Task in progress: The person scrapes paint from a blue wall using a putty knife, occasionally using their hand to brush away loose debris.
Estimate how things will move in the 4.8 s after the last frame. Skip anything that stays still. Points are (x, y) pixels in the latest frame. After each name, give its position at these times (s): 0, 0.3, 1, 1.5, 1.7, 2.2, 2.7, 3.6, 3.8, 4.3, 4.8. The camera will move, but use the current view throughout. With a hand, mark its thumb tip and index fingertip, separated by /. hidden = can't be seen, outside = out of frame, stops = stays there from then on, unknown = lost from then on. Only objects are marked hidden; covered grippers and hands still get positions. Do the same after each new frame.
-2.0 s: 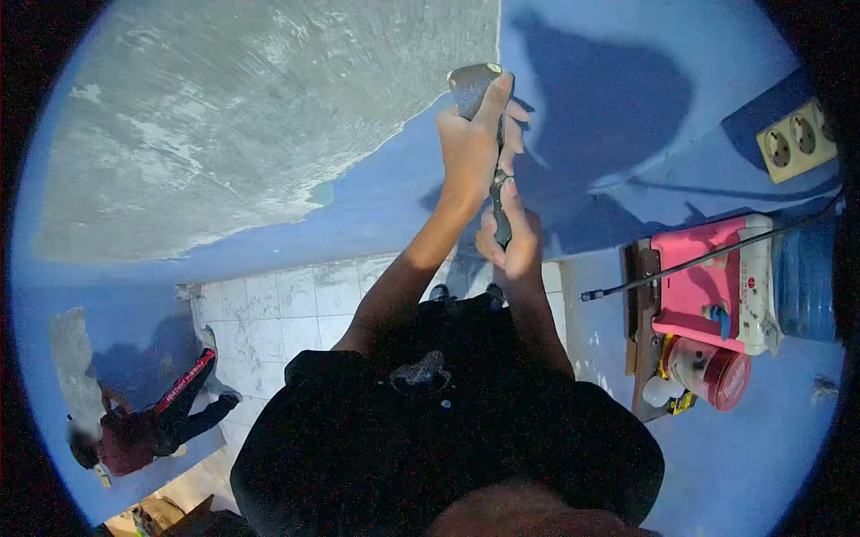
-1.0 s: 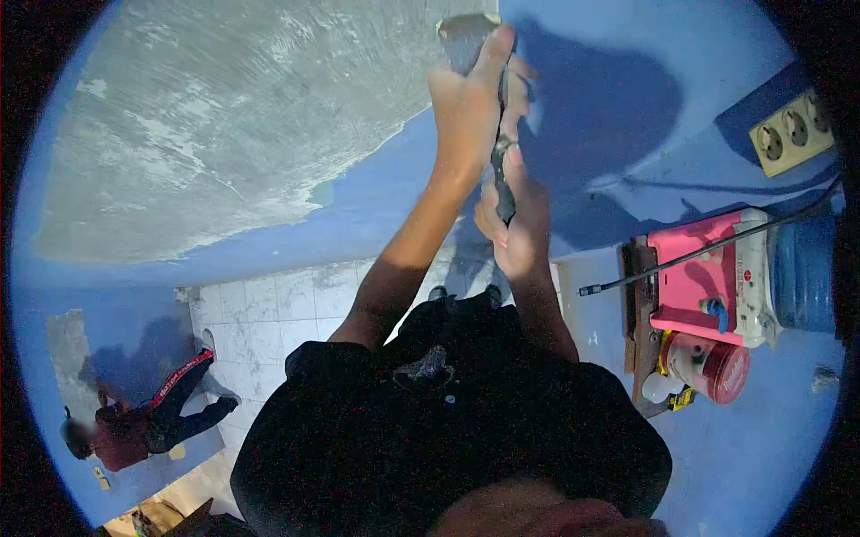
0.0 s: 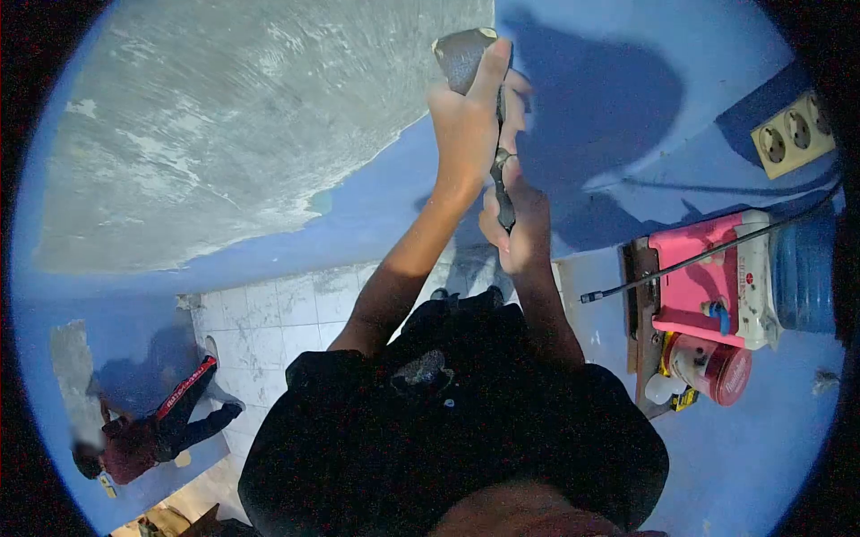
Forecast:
putty knife with black handle: (494, 133) (496, 149) (492, 168) (490, 171) (492, 172) (493, 169) (493, 169) (499, 146) (495, 154) (495, 151) (495, 146)
left hand: (505, 52)/(519, 99) (505, 72)/(518, 116) (498, 87)/(515, 130) (501, 89)/(516, 132) (503, 91)/(516, 135) (503, 86)/(516, 131) (505, 87)/(515, 130) (507, 67)/(520, 113) (505, 69)/(518, 114) (502, 52)/(517, 98) (506, 51)/(517, 99)
right hand: (515, 168)/(496, 211) (513, 180)/(497, 226) (511, 195)/(492, 233) (511, 190)/(485, 213) (512, 194)/(489, 222) (516, 189)/(489, 211) (515, 189)/(494, 224) (520, 185)/(498, 222) (514, 186)/(494, 223) (519, 176)/(497, 213) (518, 176)/(495, 223)

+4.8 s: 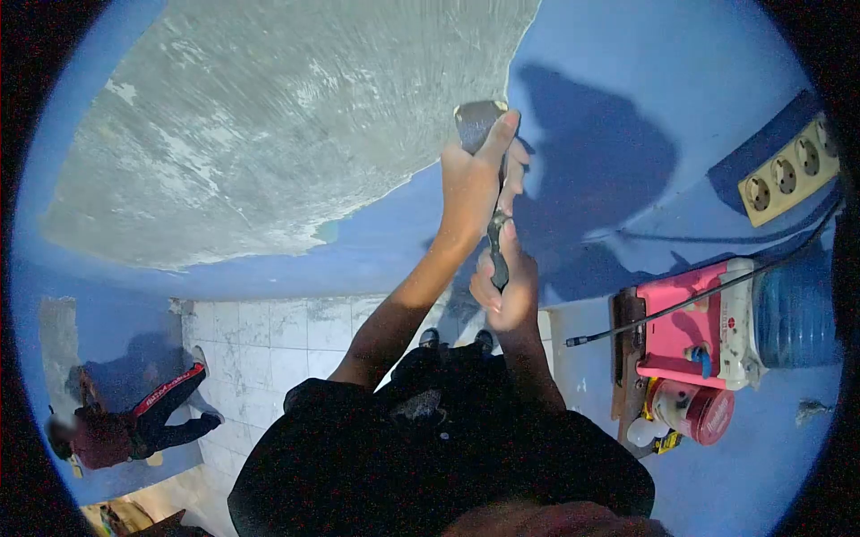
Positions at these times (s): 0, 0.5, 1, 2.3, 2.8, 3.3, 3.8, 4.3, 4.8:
putty knife with black handle: (497, 197) (497, 199) (497, 201) (495, 194) (501, 186) (503, 184) (504, 171) (508, 172) (522, 354)
left hand: (515, 112)/(520, 157) (518, 112)/(521, 153) (519, 110)/(522, 151) (515, 106)/(519, 150) (520, 102)/(525, 148) (520, 94)/(526, 141) (529, 84)/(528, 129) (444, 184)/(466, 191) (362, 357)/(364, 363)
right hand: (515, 226)/(491, 268) (516, 223)/(495, 271) (518, 225)/(496, 265) (521, 226)/(491, 265) (521, 222)/(498, 274) (521, 217)/(495, 261) (523, 208)/(500, 251) (501, 226)/(493, 249) (508, 328)/(500, 338)

